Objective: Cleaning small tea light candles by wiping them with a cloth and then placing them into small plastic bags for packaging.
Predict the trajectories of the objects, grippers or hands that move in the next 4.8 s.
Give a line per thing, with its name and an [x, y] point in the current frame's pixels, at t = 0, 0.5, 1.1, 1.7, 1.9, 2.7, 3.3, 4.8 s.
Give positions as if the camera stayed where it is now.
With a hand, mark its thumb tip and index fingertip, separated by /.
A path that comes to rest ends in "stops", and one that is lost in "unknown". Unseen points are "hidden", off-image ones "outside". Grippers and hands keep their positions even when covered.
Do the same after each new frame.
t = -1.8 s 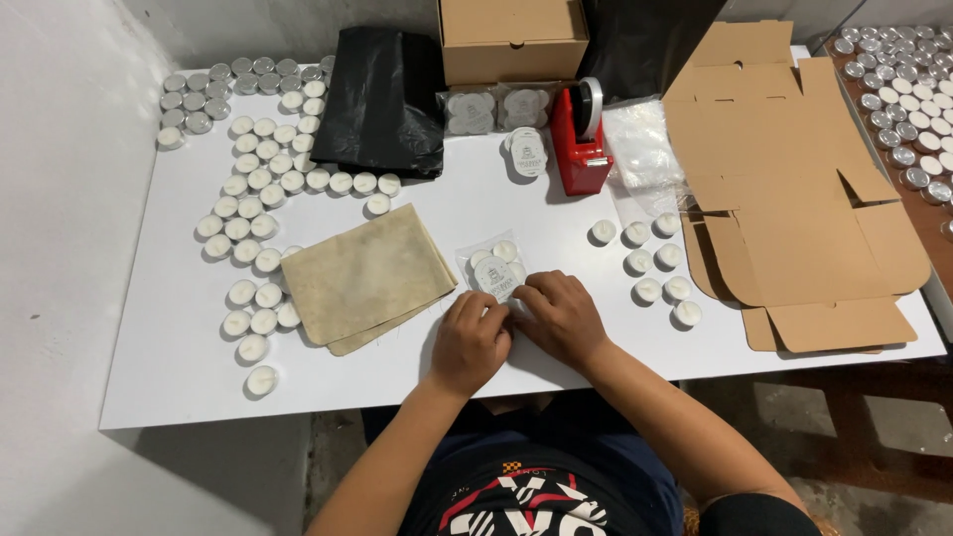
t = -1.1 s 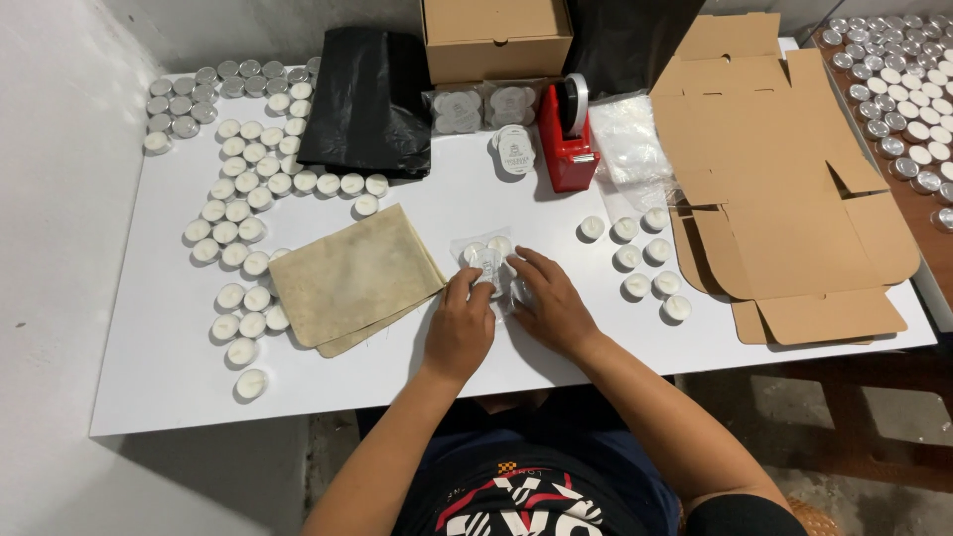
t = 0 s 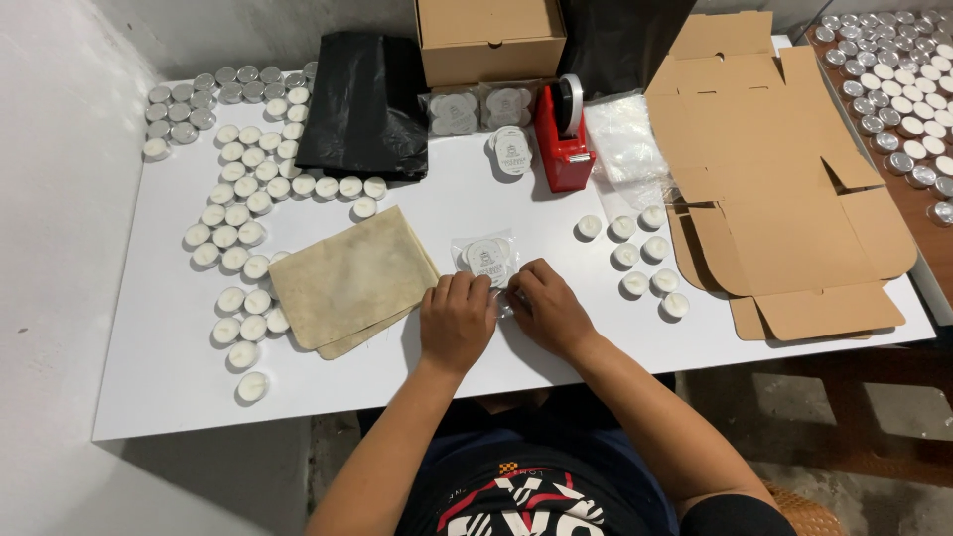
labelled clear bag of four tea lights: [485, 262] [483, 263] [485, 264] [485, 263] [485, 263] [487, 267] [511, 333] [511, 322]
left hand: [490, 293]/[484, 288] [493, 302]/[485, 292] [493, 305]/[485, 298] [492, 306]/[485, 300] [492, 305]/[484, 299] [468, 325]/[479, 314] [479, 285]/[460, 260] [485, 299]/[491, 279]
right hand: [515, 297]/[515, 291] [563, 213]/[564, 194] [579, 143]/[581, 150] [582, 167]/[580, 170] [583, 168]/[582, 171] [532, 319]/[520, 280] [536, 284]/[553, 237] [535, 292]/[546, 242]

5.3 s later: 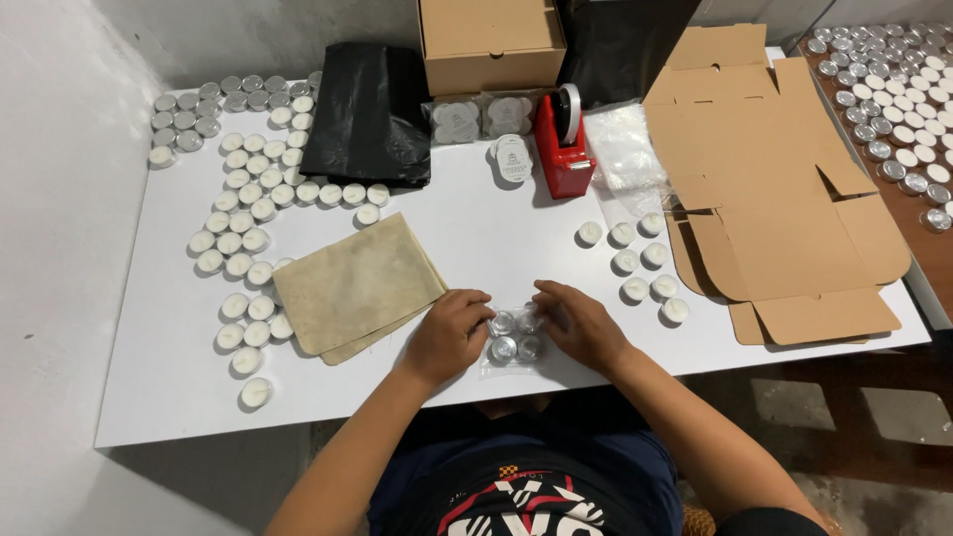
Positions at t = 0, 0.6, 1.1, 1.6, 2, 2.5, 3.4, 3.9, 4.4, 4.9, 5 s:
labelled clear bag of four tea lights: [514, 335] [514, 336] [516, 334] [512, 330] [510, 331] [511, 330] [507, 253] [478, 244] [443, 214] stops
left hand: [481, 320]/[491, 319] [511, 365]/[507, 339] [512, 362]/[509, 338] [517, 361]/[509, 336] [517, 361]/[508, 338] [518, 362]/[509, 337] [499, 355]/[479, 323] [497, 350]/[485, 337] stops
right hand: [547, 321]/[537, 281] [545, 335]/[537, 301] [534, 327]/[530, 327] [524, 329]/[534, 321] [515, 327]/[531, 313] [524, 344]/[542, 325] [507, 263]/[513, 241] [499, 268]/[490, 234] [454, 233]/[451, 202] [500, 264]/[496, 247] [572, 230]/[571, 218]

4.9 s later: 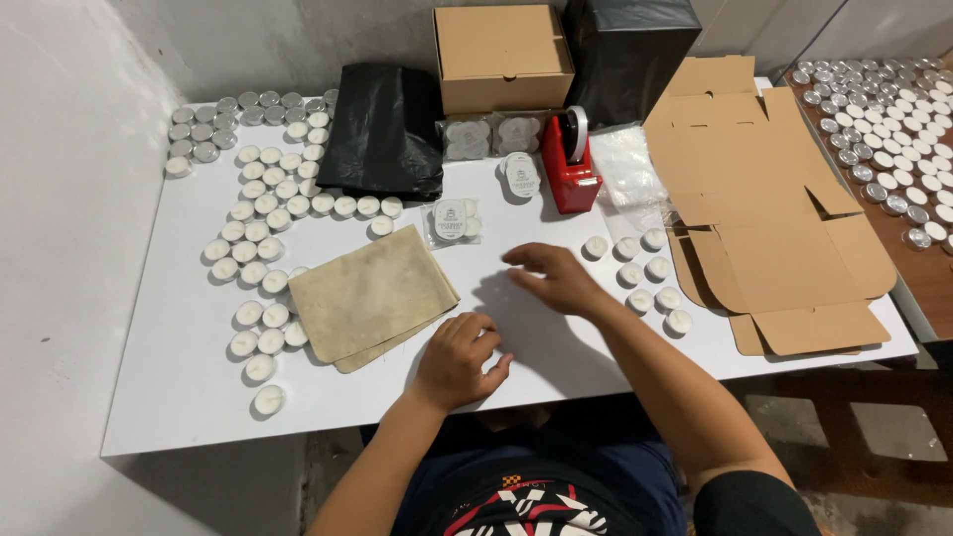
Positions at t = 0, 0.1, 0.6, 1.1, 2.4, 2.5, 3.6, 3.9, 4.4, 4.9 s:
small clear plastic bag: hidden hidden hidden [629, 186] [588, 292] [570, 287] [488, 290] [497, 291] stops
white tea light candle: [639, 301] [639, 301] [639, 301] [639, 301] [639, 301] [639, 301] [639, 301] [639, 301] [640, 297] [551, 347]
left hand: [507, 353]/[491, 350] [505, 353]/[493, 350] [507, 351]/[492, 350] [507, 351]/[491, 351] [522, 362]/[509, 284] [540, 351]/[523, 287] [508, 305]/[498, 316] [510, 326]/[502, 306] [510, 326]/[504, 326] [512, 326]/[505, 326]
right hand: [509, 274]/[505, 257] [578, 242]/[577, 230] [648, 210]/[636, 192] [651, 196]/[649, 194] [630, 239]/[638, 225] [597, 256]/[605, 240] [524, 321]/[519, 307] [533, 322]/[529, 311] [637, 303]/[640, 287] [545, 359]/[548, 340]

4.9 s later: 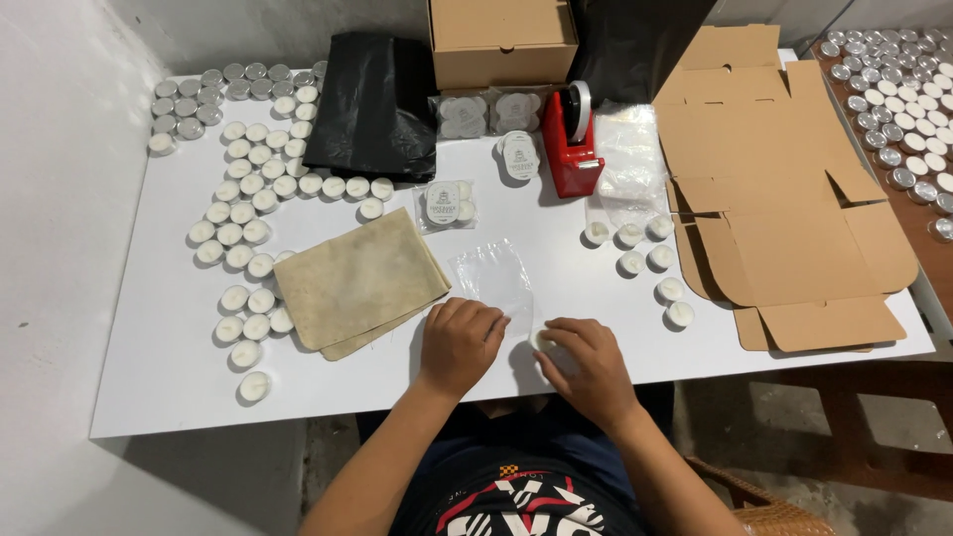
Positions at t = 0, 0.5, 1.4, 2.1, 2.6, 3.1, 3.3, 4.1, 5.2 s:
white tea light candle: [543, 339] [524, 317] [487, 256] stops
white tea light candle: [630, 262] [630, 262] [630, 262] [541, 325] [511, 315] [465, 269] stops
white tea light candle: [679, 314] [679, 314] [679, 314] [679, 314] [679, 314] [679, 314] [680, 315] [527, 317] [496, 277]
white tea light candle: [670, 289] [670, 289] [670, 289] [670, 289] [670, 289] [670, 289] [670, 289] [670, 289] [640, 302]
right hand: [536, 352]/[540, 333] [527, 336]/[530, 316] [618, 292]/[617, 276] [535, 339]/[540, 327] [532, 336]/[528, 322] [564, 329]/[563, 314] [662, 315]/[682, 295] [528, 329]/[533, 319] [627, 311]/[634, 299]

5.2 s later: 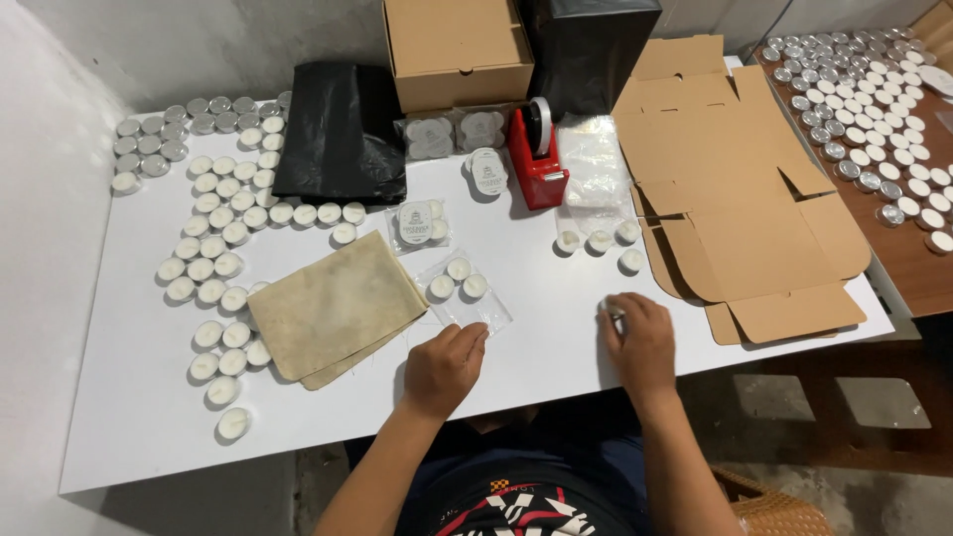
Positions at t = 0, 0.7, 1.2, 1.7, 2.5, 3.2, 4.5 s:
white tea light candle: [614, 305] [490, 330] [448, 305] [448, 305] [448, 305] [448, 305] hidden
white printed paper label: [487, 171] [487, 171] [487, 171] [483, 167] [502, 318] [484, 362] [456, 286]
left hand: [480, 334]/[480, 333] [486, 337]/[482, 335] [481, 336]/[478, 334] [463, 341]/[474, 339] [470, 334]/[473, 329] [465, 321]/[463, 323] [468, 336]/[471, 335]
right hand: [602, 315]/[608, 303] [507, 346]/[505, 325] [509, 332]/[500, 317] [503, 208]/[489, 180] [522, 323]/[518, 325] [501, 369]/[508, 383] [485, 315]/[473, 301]

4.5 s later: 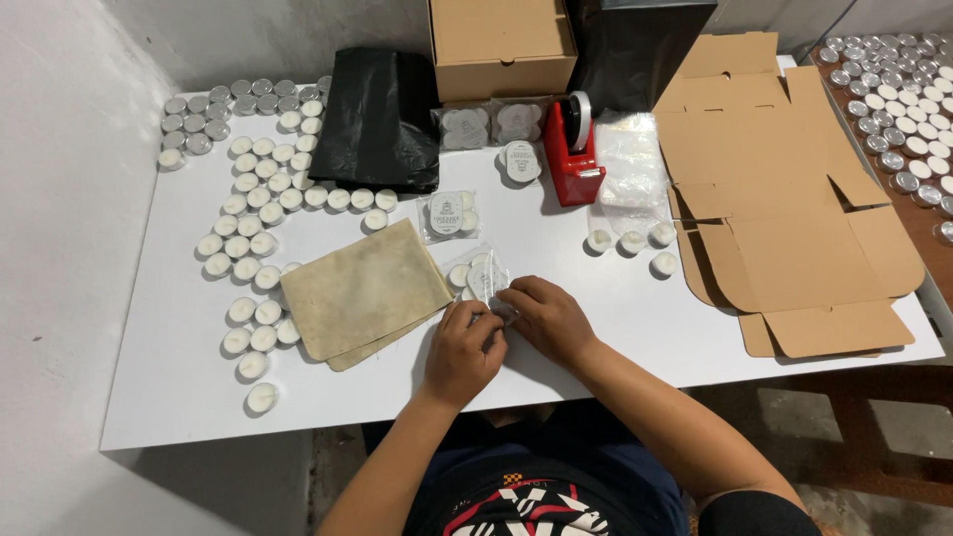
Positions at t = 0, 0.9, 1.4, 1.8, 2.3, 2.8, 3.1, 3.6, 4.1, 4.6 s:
small clear plastic bag: [481, 284] [480, 284] [483, 284] [480, 278] [481, 285] [492, 283] [508, 329] stops
left hand: [494, 330]/[498, 329] [479, 324]/[485, 311] [486, 323]/[472, 283] [487, 320]/[484, 300] [494, 349]/[489, 312] [479, 313]/[487, 312] [475, 306]/[481, 305] [488, 313]/[482, 297] [485, 310]/[484, 295] [473, 317]/[482, 311]
right hand: [511, 310]/[501, 295] [524, 306]/[515, 284] [514, 320]/[510, 268] [515, 300]/[512, 268] [542, 329]/[522, 278] [532, 295]/[525, 289] [538, 300]/[531, 300] [527, 313]/[526, 293] [532, 308]/[526, 297] [537, 314]/[531, 300]

